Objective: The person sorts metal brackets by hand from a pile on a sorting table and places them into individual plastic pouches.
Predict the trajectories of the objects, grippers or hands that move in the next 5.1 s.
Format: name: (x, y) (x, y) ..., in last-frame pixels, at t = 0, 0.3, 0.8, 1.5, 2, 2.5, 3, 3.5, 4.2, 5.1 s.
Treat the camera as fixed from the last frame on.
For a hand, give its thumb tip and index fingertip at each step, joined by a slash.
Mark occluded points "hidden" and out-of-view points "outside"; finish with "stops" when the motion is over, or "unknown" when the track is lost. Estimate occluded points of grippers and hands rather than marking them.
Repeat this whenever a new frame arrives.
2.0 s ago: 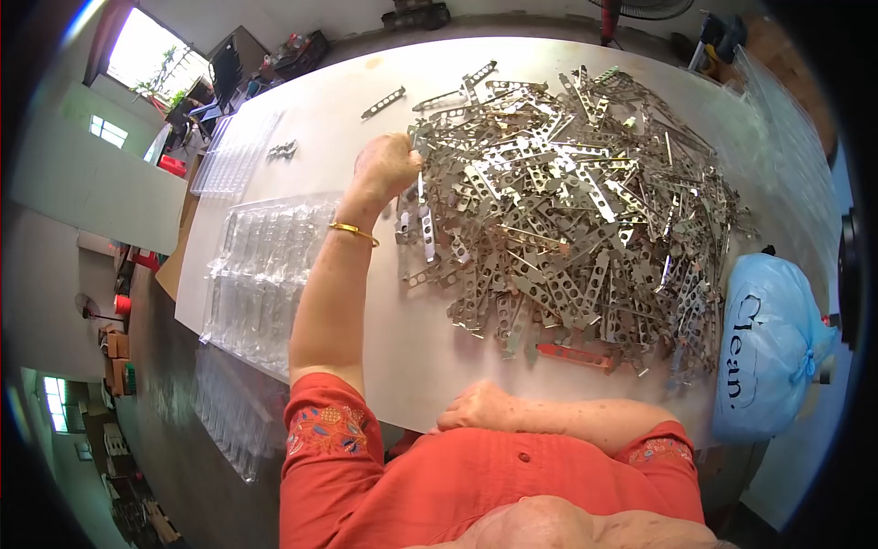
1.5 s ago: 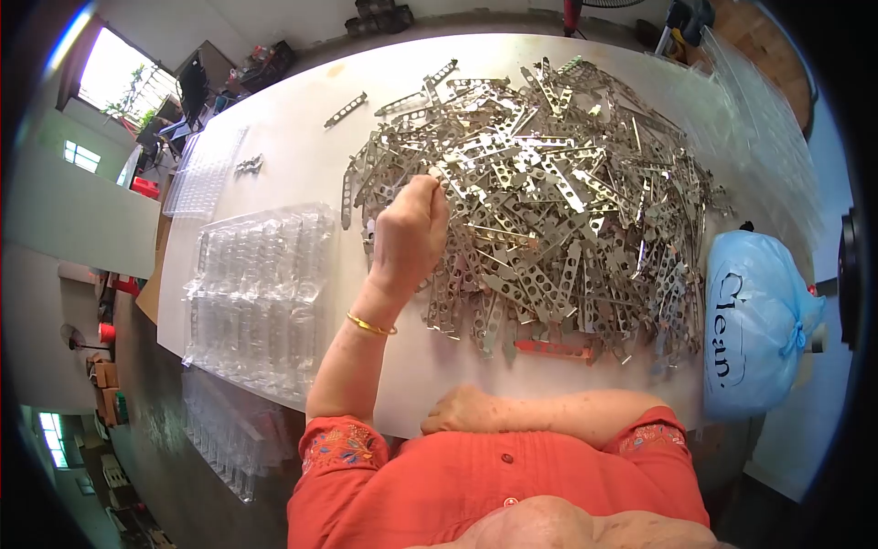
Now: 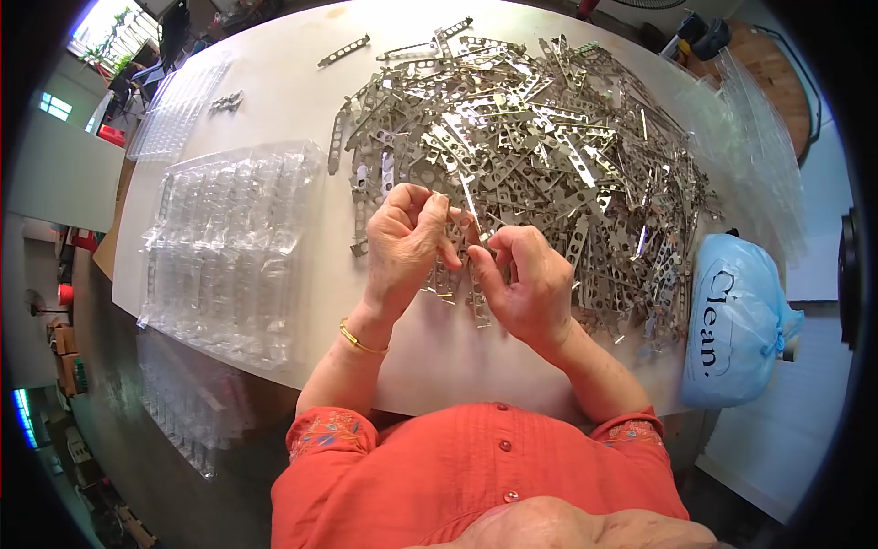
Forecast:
perforated metal bracket: (471, 209) (475, 214) (503, 223) (528, 249) (507, 258) (506, 258) (471, 229) (433, 218) (431, 218) (497, 263)
left hand: (443, 198)/(443, 205) (456, 209)/(453, 218) (477, 232)/(475, 220) (501, 249)/(498, 231) (506, 252)/(507, 253) (504, 253)/(505, 257) (463, 219)/(466, 223) (429, 200)/(437, 203) (427, 204)/(434, 204) (493, 246)/(499, 248)
right hand: (482, 254)/(499, 250) (490, 253)/(503, 254) (537, 237)/(543, 243) (526, 277)/(538, 292) (508, 293)/(525, 304) (507, 292)/(522, 303) (534, 255)/(539, 263) (501, 216)/(516, 212) (525, 210)/(535, 214) (517, 253)/(518, 252)

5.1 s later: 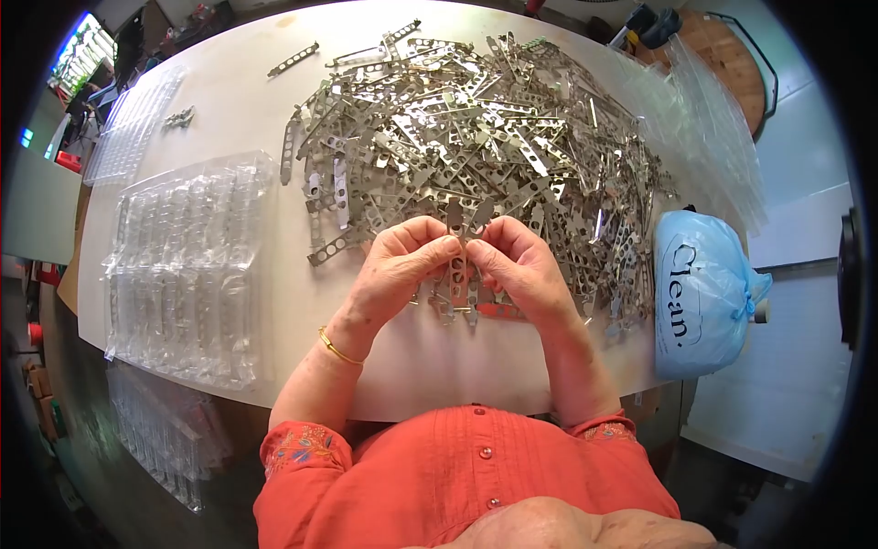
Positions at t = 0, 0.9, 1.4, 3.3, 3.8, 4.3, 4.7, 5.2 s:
perforated metal bracket: (457, 257) (462, 260) (467, 268) (467, 272) (467, 272) (469, 271) (466, 260) (452, 258)
perforated metal bracket: (471, 247) (493, 259) (485, 269) (483, 274) (483, 275) (474, 275) (474, 265) (490, 250)
left hand: (452, 241)/(458, 242) (455, 240)/(458, 248) (463, 245)/(464, 259) (465, 251)/(462, 266) (465, 252)/(465, 265) (465, 256)/(470, 265) (464, 253)/(466, 261) (454, 245)/(456, 221)
right hand: (476, 245)/(477, 245) (499, 243)/(503, 249) (491, 252)/(496, 260) (487, 259)/(493, 264) (486, 258)/(495, 265) (483, 258)/(486, 267) (485, 257)/(484, 264) (491, 255)/(497, 261)

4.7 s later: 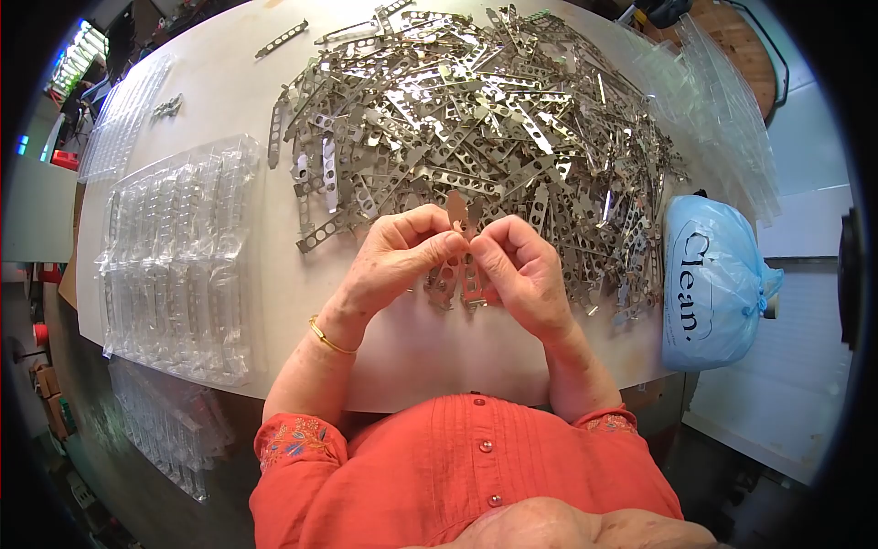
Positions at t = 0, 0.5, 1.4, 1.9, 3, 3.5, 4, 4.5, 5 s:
perforated metal bracket: (462, 247) (447, 244) (456, 253) (456, 253) (455, 255) (453, 254) (453, 256) (453, 255) (459, 282)
perforated metal bracket: (471, 253) (489, 235) (475, 253) (474, 255) (472, 256) (472, 256) (471, 258) (471, 257) (492, 241)
left hand: (459, 240)/(462, 248) (449, 230)/(452, 204) (454, 234)/(456, 210) (454, 234)/(457, 212) (453, 235)/(456, 213) (452, 237)/(455, 213) (452, 233)/(452, 217) (452, 234)/(454, 217) (465, 263)/(468, 240)

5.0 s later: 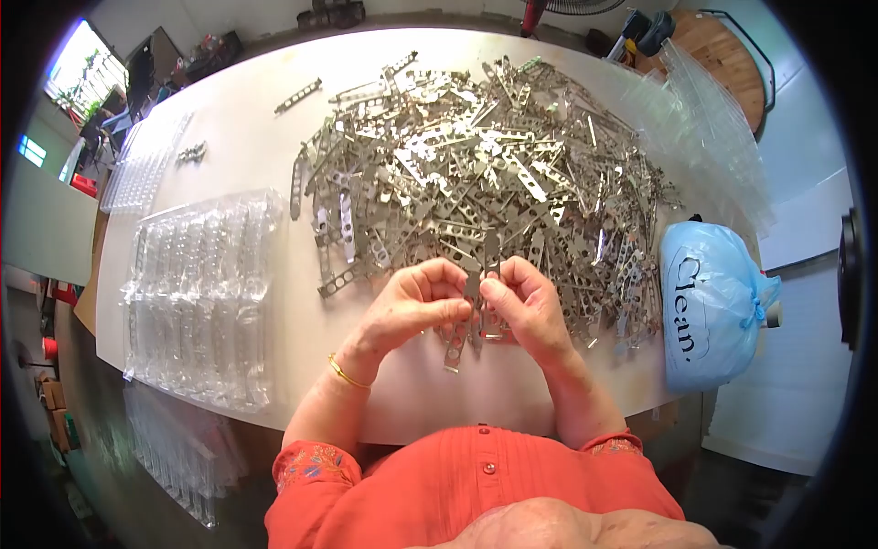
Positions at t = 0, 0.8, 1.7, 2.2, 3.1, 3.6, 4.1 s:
perforated metal bracket: (462, 321) (469, 340) (457, 292) (465, 296) (459, 305) (457, 308) (455, 312)
perforated metal bracket: (491, 284) (507, 283) (487, 286) (470, 297) (464, 304) (462, 307) (458, 310)
left hand: (467, 304)/(470, 284) (469, 317)/(471, 316) (457, 275)/(455, 280) (455, 276)/(458, 278) (461, 292)/(459, 294) (463, 296)/(459, 299) (462, 298)/(456, 303)
right hand: (490, 281)/(495, 291) (500, 290)/(514, 289) (499, 278)/(496, 288) (473, 295)/(477, 298) (464, 310)/(477, 266) (464, 317)/(488, 244) (470, 314)/(473, 282)

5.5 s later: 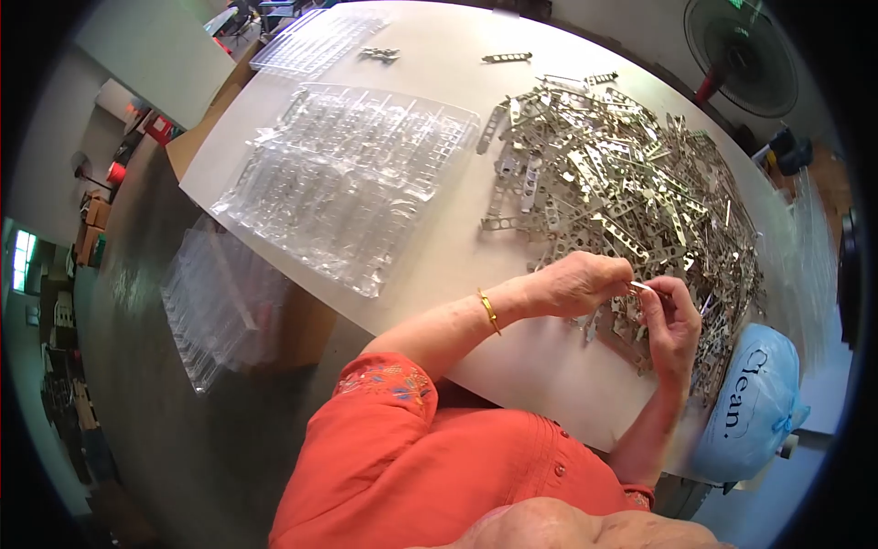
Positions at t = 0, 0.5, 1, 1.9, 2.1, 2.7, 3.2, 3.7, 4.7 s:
perforated metal bracket: (630, 285) (632, 345) (635, 363) (639, 392) (632, 385) (632, 381) (629, 385) (636, 364) (629, 326)
perforated metal bracket: (632, 287) (633, 347) (636, 365) (639, 394) (633, 387) (633, 383) (631, 387) (637, 367) (629, 327)
left hand: (625, 291)/(625, 286) (611, 347)/(619, 344) (603, 366)/(610, 365) (619, 390)/(636, 386) (612, 386)/(628, 381) (613, 383)/(624, 375) (608, 384)/(620, 378) (619, 372)/(628, 372) (635, 329)/(641, 330)
right hand: (648, 291)/(649, 289) (634, 356)/(640, 358) (622, 384)/(624, 378) (762, 422)/(767, 423) (796, 419)/(797, 413) (785, 398)/(784, 399) (778, 393)/(776, 396) (794, 420)/(803, 411) (647, 358)/(657, 354)

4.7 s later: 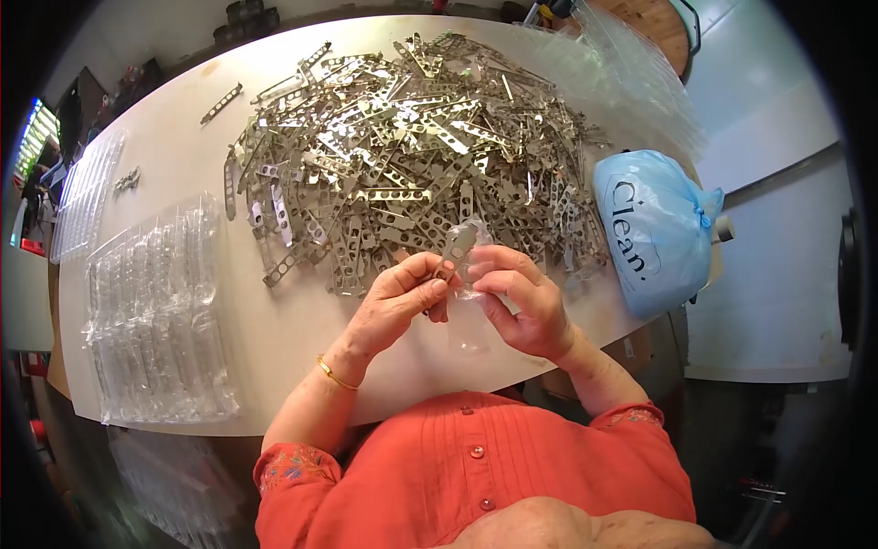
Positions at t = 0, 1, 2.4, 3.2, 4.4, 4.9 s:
perforated metal bracket: (439, 283) hidden (419, 240) (423, 234) (443, 237) (437, 242)
perforated metal bracket: (440, 284) hidden (421, 240) (425, 233) (444, 237) (438, 242)
clear plastic pouch: (469, 281) (487, 272) (491, 223) (493, 224) (512, 226) (520, 222)
left hand: (446, 282)/(458, 275) (454, 301)/(467, 289) (422, 256)/(431, 246) (420, 250)/(427, 235) (443, 261)/(450, 244) (438, 266)/(449, 250)
right hand: (484, 294)/(488, 287) (520, 252)/(520, 252) (556, 191)/(548, 195) (554, 203)/(553, 203) (522, 227)/(515, 228) (529, 217)/(524, 225)

